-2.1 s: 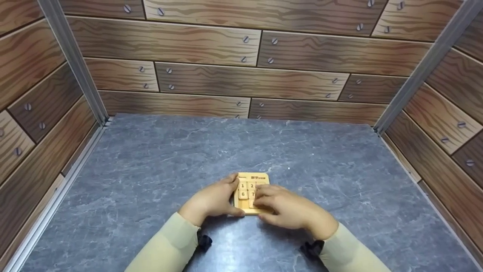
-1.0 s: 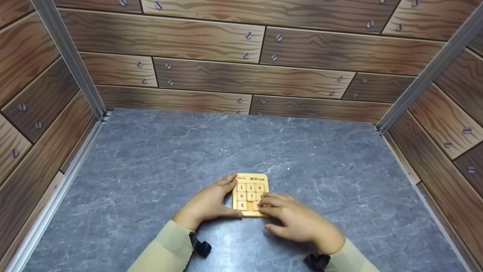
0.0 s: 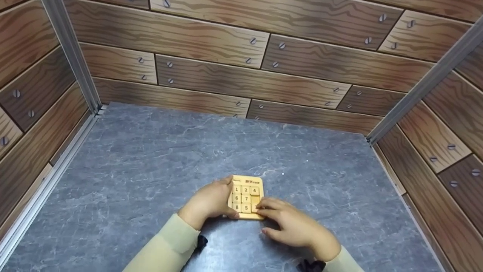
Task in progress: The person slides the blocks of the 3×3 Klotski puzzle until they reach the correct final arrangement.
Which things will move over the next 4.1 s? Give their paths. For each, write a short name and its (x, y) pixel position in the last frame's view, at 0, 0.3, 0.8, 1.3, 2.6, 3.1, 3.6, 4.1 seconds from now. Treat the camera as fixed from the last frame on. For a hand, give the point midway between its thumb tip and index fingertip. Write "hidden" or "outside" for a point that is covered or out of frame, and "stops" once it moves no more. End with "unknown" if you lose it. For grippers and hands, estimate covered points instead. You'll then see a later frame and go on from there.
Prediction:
wooden number 7 tile: (246, 199) (246, 199) (253, 199) hidden (255, 200) (255, 201) (255, 202) (256, 209)
right hand: (265, 222) (262, 220) (259, 210) (259, 216) (264, 219) (256, 219) (261, 215) (261, 211)

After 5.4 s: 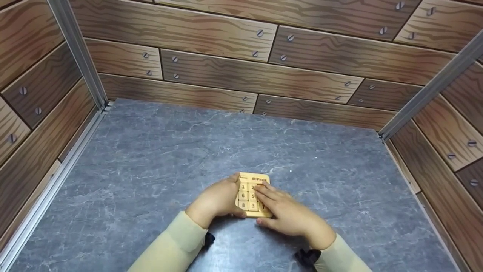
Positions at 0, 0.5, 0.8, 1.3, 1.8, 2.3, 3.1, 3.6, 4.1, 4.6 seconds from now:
wooden number 3 tile: (254, 206) (254, 206) (254, 206) (254, 206) (254, 205) (253, 197) (253, 197) (253, 197) (254, 196) (263, 198)
wooden number 7 tile: (263, 207) (263, 207) hidden hidden hidden (262, 207) (253, 206) stops
wooden number 4 tile: hidden (262, 197) (262, 197) (262, 197) (262, 197) (262, 197) (263, 198) (263, 207) stops
right hand: (262, 205) (268, 207) (263, 213) (263, 209) (263, 223) (268, 218) (266, 215) (270, 222) (262, 215) (270, 212)

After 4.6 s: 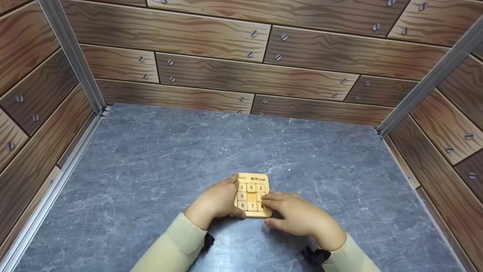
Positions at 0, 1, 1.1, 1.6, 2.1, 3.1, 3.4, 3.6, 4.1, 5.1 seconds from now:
right hand: (270, 211) (262, 204) (261, 205) (262, 208) (269, 201) (267, 203) (271, 206) (270, 205) (269, 203) (269, 213)

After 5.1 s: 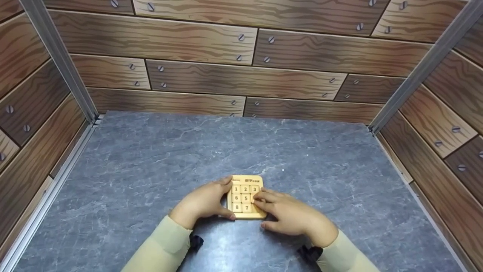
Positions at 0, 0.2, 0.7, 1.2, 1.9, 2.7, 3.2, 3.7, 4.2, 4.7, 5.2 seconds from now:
wooden number 5 tile: (246, 198) (246, 198) (246, 198) (246, 198) (247, 207) (247, 208) (247, 208) (247, 208) (247, 208) (252, 208) hidden
wooden number 7 tile: (247, 208) (247, 208) (247, 208) (256, 208) (256, 208) (257, 207) (257, 207) (256, 207) (256, 198) hidden hidden
wooden number 4 tile: (256, 199) (255, 198) (255, 198) (255, 198) (254, 198) (253, 198) (246, 198) stops

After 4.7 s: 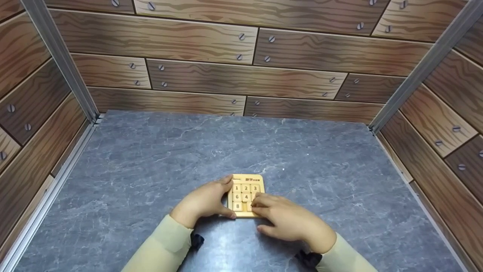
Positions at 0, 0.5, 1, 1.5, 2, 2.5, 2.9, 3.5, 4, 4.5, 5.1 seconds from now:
wooden number 8 tile: (237, 206) (237, 206) (243, 206) (248, 207) stops
wooden number 6 tile: (237, 196) (237, 196) (237, 196) (237, 196) (238, 201) (239, 207) stops
right hand: (261, 219) (258, 219) (254, 220) (255, 218) (250, 219) (251, 224) (259, 210) (254, 212) (260, 208) (267, 210) (258, 218)

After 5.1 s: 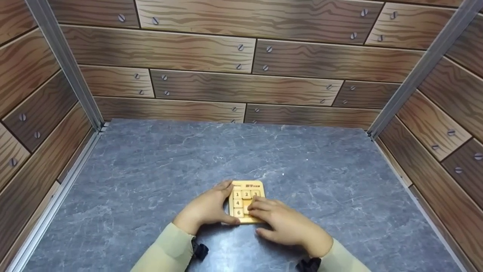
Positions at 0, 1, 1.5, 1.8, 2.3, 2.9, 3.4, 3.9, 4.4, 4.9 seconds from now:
wooden number 8 tile: (248, 212) (247, 203) (247, 203) (247, 203) (247, 203) (248, 203) (257, 203) hidden hidden hidden
wooden number 5 tile: hidden (252, 213) (248, 213) (248, 213) (248, 213) (248, 213) (248, 213) (248, 213) (247, 203) hidden
wooden number 7 tile: (257, 203) (257, 203) (257, 203) (257, 205) (258, 213) (258, 213) (258, 212) hidden hidden hidden

